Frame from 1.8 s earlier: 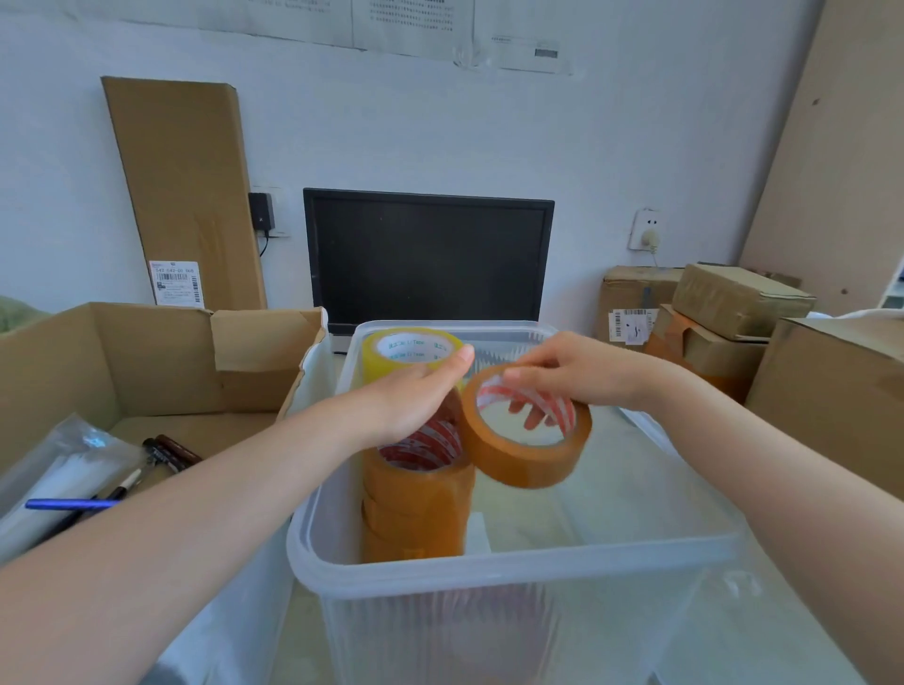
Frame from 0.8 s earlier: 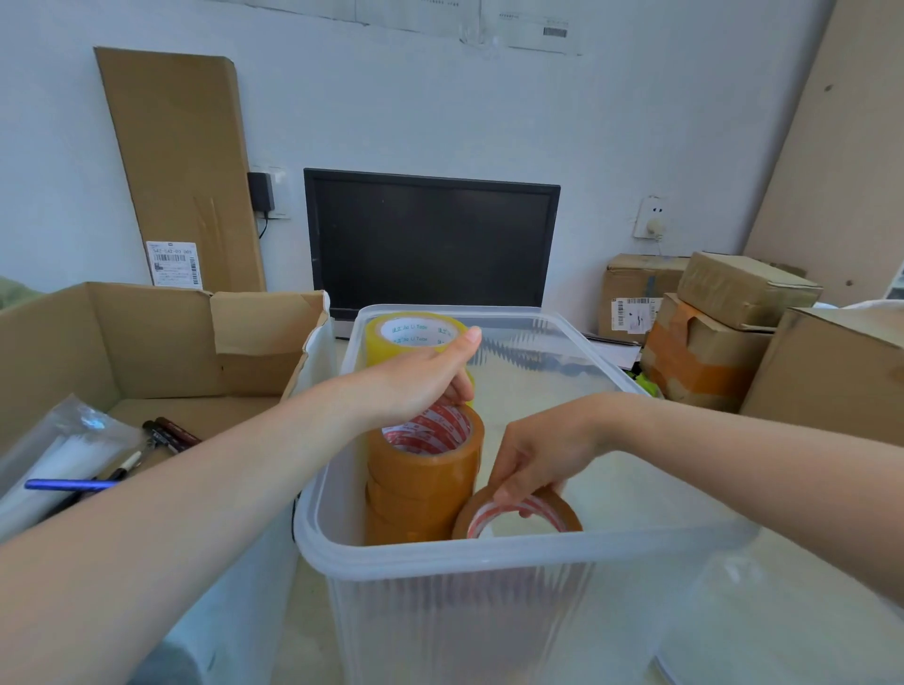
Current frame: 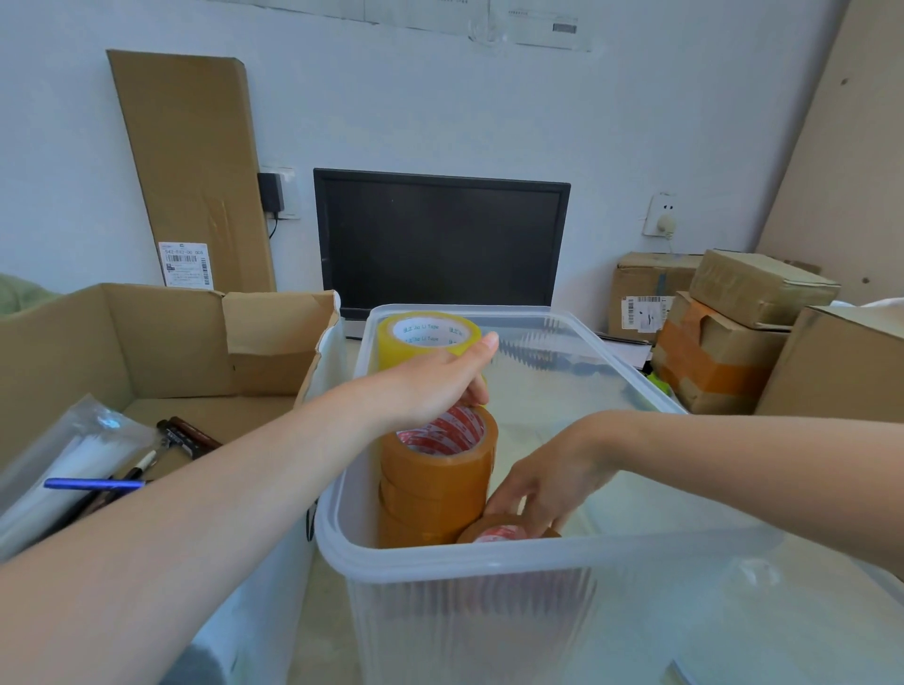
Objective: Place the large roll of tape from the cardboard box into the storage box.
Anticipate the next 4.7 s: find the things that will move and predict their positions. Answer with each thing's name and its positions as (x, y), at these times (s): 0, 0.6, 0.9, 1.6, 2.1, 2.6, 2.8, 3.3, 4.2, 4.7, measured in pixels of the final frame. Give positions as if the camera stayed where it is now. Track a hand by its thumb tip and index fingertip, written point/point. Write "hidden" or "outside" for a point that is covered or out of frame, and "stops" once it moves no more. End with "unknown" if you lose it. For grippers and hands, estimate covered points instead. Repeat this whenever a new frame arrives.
brown tape roll: hidden hidden (47, 631) (47, 631) (62, 620) (90, 405) (175, 323) (480, 323) (521, 512) (503, 518)
left hand: (495, 331)/(498, 398) (497, 353)/(474, 384) (376, 319)/(369, 343) (62, 582)/(73, 566) (15, 609)/(40, 586) (77, 373)/(71, 385) (162, 298)/(147, 313) (448, 301)/(436, 295) (509, 388)/(474, 430) (509, 391)/(482, 432)
right hand: (513, 533)/(486, 532) (494, 381)/(504, 405) (401, 314)/(416, 343) (102, 494)/(126, 490) (156, 514)/(178, 494) (126, 373)/(162, 363) (216, 298)/(247, 253) (520, 291)/(512, 315) (523, 477)/(515, 479) (510, 505)/(489, 499)

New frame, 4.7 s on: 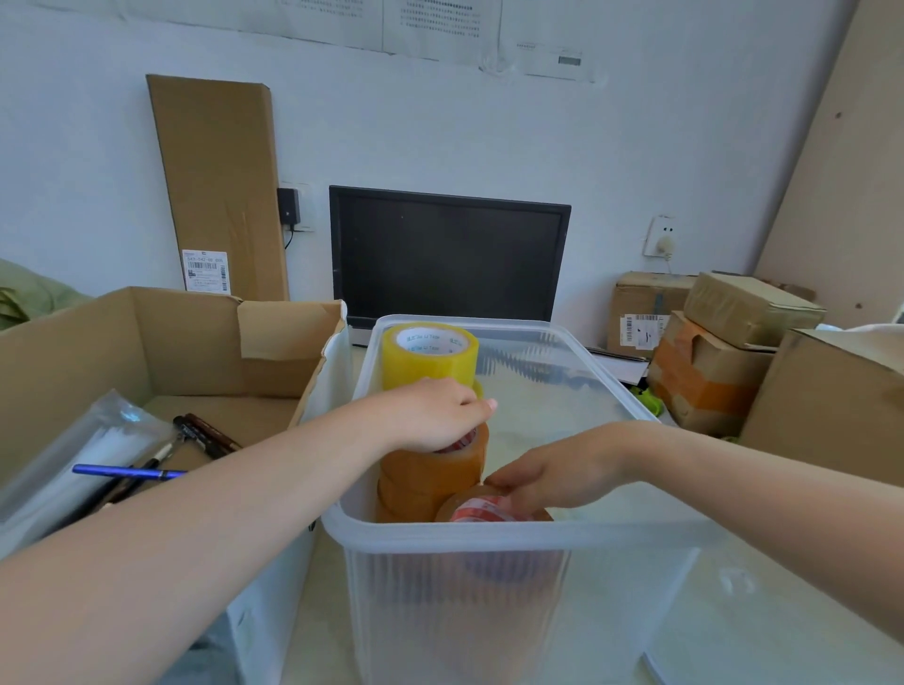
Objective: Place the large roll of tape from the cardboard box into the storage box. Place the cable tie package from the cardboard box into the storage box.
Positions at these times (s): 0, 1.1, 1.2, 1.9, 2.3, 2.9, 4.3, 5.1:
bag of white cable ties: (82, 459) (82, 459) (82, 459) outside outside (20, 331) (610, 408) (626, 444)
left hand: (500, 398)/(475, 435) (123, 402)/(107, 417) (108, 415)/(94, 419) (47, 504)/(59, 488) (100, 406)/(66, 416) (90, 313)/(124, 319) (547, 385)/(535, 348) (592, 407)/(570, 432)
right hand: (497, 503)/(480, 498) (147, 390)/(171, 397) (136, 395)/(160, 400) (169, 450)/(185, 446) (136, 398)/(175, 411) (127, 333)/(144, 330) (557, 373)/(553, 317) (580, 371)/(570, 369)

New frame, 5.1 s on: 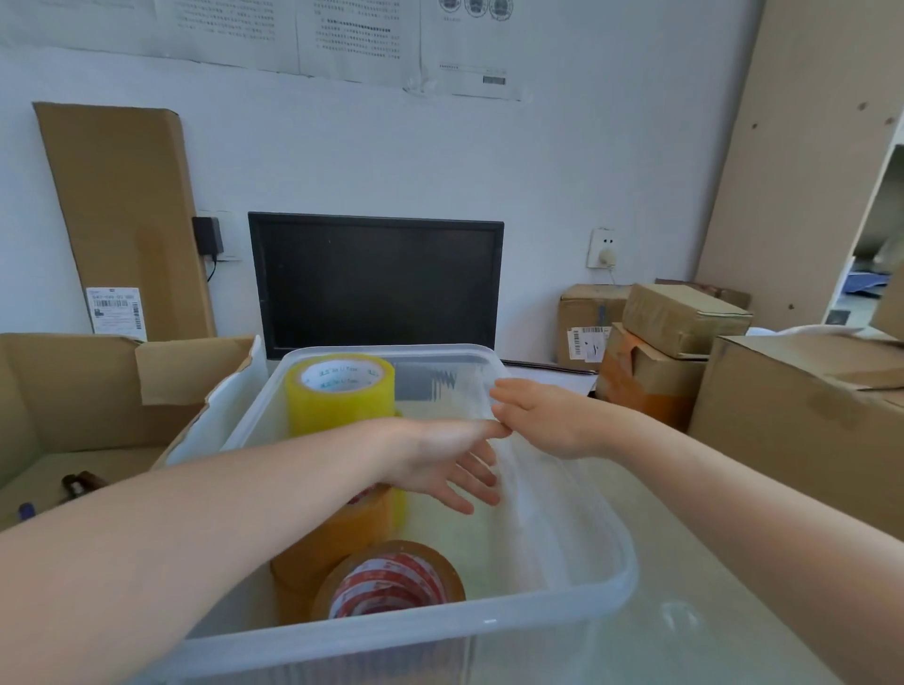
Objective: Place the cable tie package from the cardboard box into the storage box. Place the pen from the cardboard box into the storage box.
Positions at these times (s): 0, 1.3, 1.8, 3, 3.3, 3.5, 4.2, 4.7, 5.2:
bag of white cable ties: (537, 480) (450, 515) stops
blue pen: (27, 511) (27, 511) (27, 511) outside (61, 536) (43, 549) (51, 369) outside (34, 292)
bunch of black and clear pens: outside outside outside outside outside outside outside outside (20, 347)
left hand: (511, 437)/(497, 463) (251, 371)/(264, 374) (14, 488)/(7, 497) outside outside outside (2, 469)/(1, 479) (22, 403)/outside (81, 289)/(140, 296)
right hand: (494, 398)/(490, 395) (301, 378)/(323, 368) (60, 474)/(93, 446) (66, 533)/(52, 511) (106, 564)/(124, 552) (106, 561)/(124, 547) (85, 369)/(85, 378) (15, 351)/(6, 356) (149, 295)/(125, 330)

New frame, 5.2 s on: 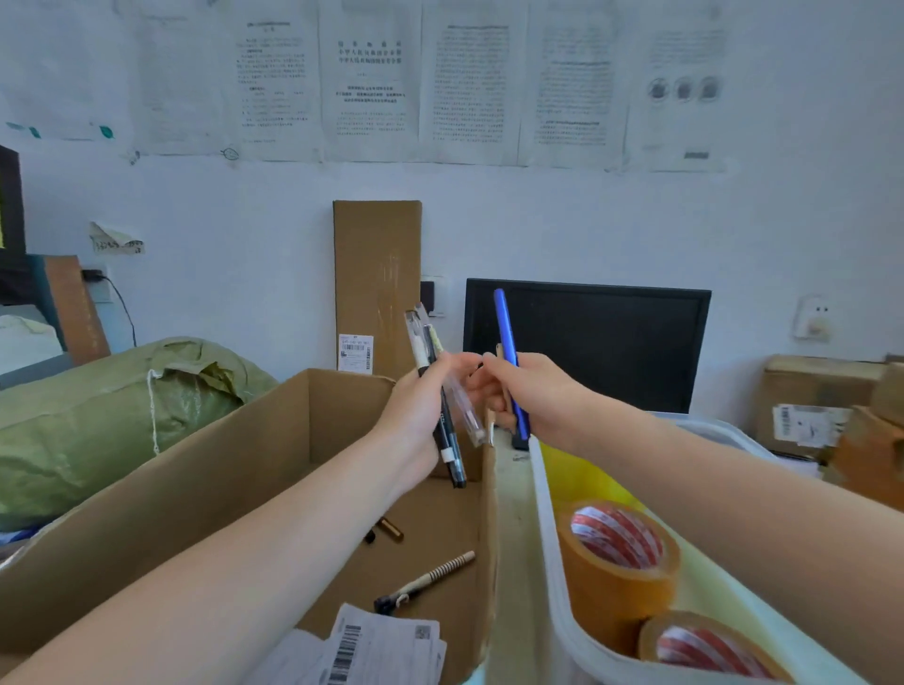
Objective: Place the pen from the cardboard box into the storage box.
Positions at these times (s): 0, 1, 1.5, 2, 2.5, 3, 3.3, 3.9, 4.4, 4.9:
blue pen: (511, 364) (713, 383) (721, 485) (696, 567) stops
bunch of black and clear pens: (441, 395) (668, 391) (707, 508) (683, 583) stops
pair of black and brown markers: (381, 530) (381, 530) (381, 530) (381, 530) (381, 530) (381, 530) (381, 530) (353, 514) (345, 536) (336, 472)
striped pen with dark cap: (425, 582) (425, 582) (425, 582) (425, 582) (425, 582) (425, 582) (425, 582) (421, 581) (408, 539) (381, 465)
left hand: (447, 352)/(485, 359) (638, 377)/(643, 407) (640, 444)/(630, 446) (647, 450)/(638, 445) (626, 413)/(625, 421) (428, 407)/(421, 418) (356, 483)/(350, 488) (340, 525)/(380, 494) (326, 536)/(342, 516) (361, 453)/(364, 463)
right hand: (483, 357)/(471, 385) (646, 394)/(658, 403) (685, 509)/(693, 520) (683, 529)/(694, 524) (647, 409)/(646, 425) (454, 389)/(451, 398) (383, 457)/(386, 459) (405, 598)/(393, 569) (395, 536)/(398, 531) (375, 447)/(378, 446)

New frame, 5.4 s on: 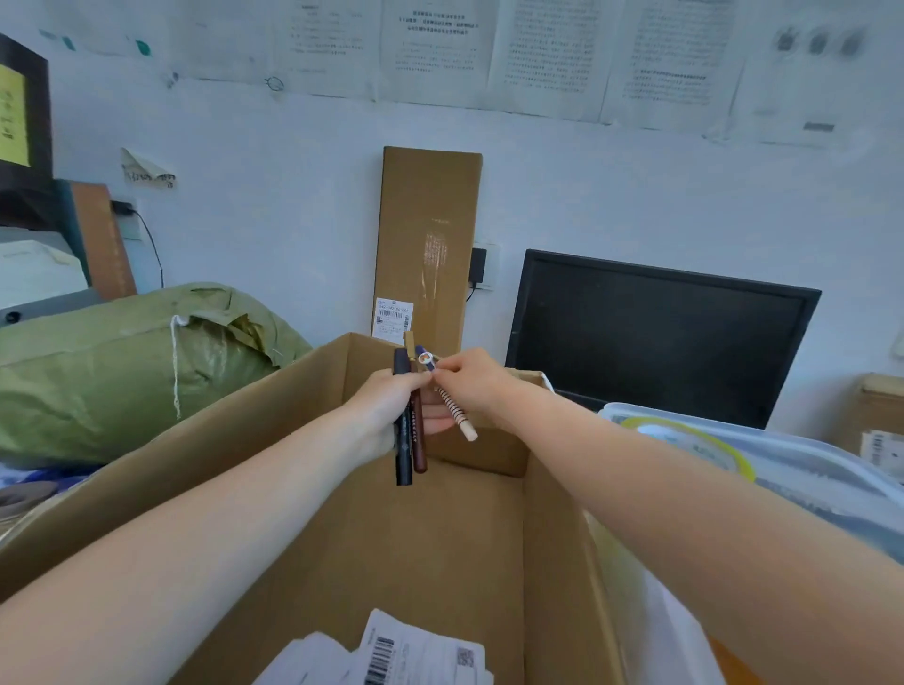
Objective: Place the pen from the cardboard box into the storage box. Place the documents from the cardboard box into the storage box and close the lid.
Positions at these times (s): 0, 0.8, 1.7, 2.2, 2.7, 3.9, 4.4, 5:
pair of black and brown markers: (408, 410) (709, 369) (882, 450) (898, 612) (842, 675) stops
striped pen with dark cap: (448, 395) (711, 349) (873, 425) (850, 571) (865, 664) hidden hidden hidden
stack of white barcode documents: (388, 655) (388, 655) (388, 655) (388, 655) (388, 655) (388, 655) outside outside
left hand: (436, 375)/(452, 378) (719, 303)/(736, 327) (819, 391)/(832, 425) (853, 440)/(823, 473) (847, 457)/(834, 481) (387, 586)/(383, 561) outside/(357, 596) (342, 659)/(357, 636)
right hand: (435, 368)/(424, 381) (728, 375)/(689, 412) (806, 424)/(797, 440) (842, 588)/(851, 609) (812, 497)/(796, 489) (414, 564)/(424, 556) outside/(402, 622) outside/(407, 661)

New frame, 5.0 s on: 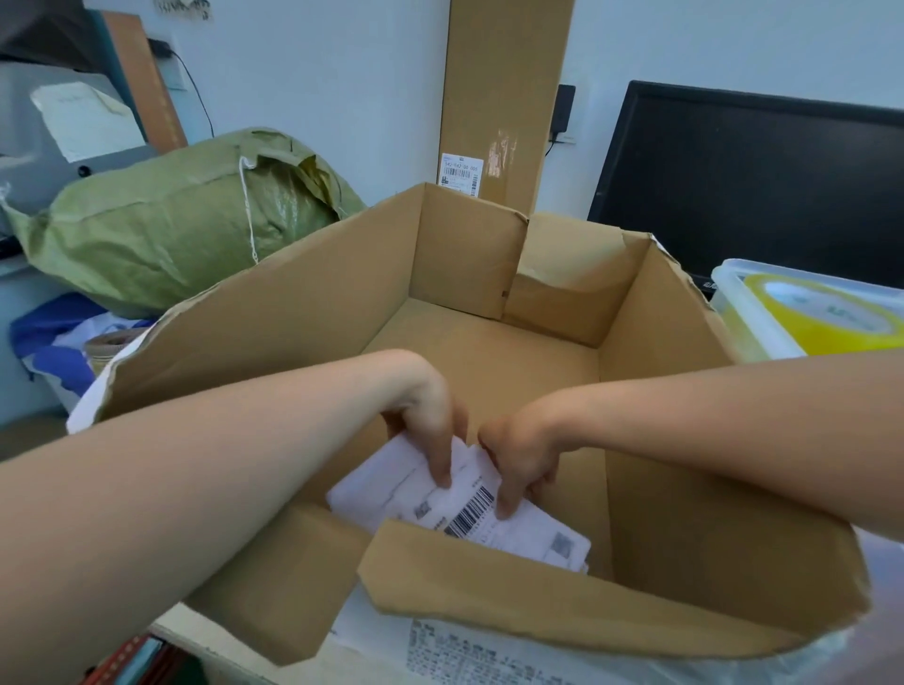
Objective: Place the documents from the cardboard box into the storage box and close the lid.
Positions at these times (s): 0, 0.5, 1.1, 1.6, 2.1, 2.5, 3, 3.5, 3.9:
stack of white barcode documents: (459, 508) (485, 357) (487, 392) (495, 388) (510, 405) (508, 389) (504, 390) (592, 217) outside
left hand: (441, 476)/(450, 463) (453, 322)/(451, 328) (444, 366)/(416, 372) (470, 370)/(463, 372) (489, 399)/(485, 386) (480, 370)/(479, 366) (466, 374)/(467, 377) (528, 192)/(538, 185) outside
right hand: (494, 506)/(496, 486) (500, 316)/(496, 305) (549, 394)/(540, 372) (529, 387)/(537, 355) (547, 393)/(548, 375) (549, 382)/(552, 360) (548, 378)/(543, 366) (644, 202)/(631, 188) outside

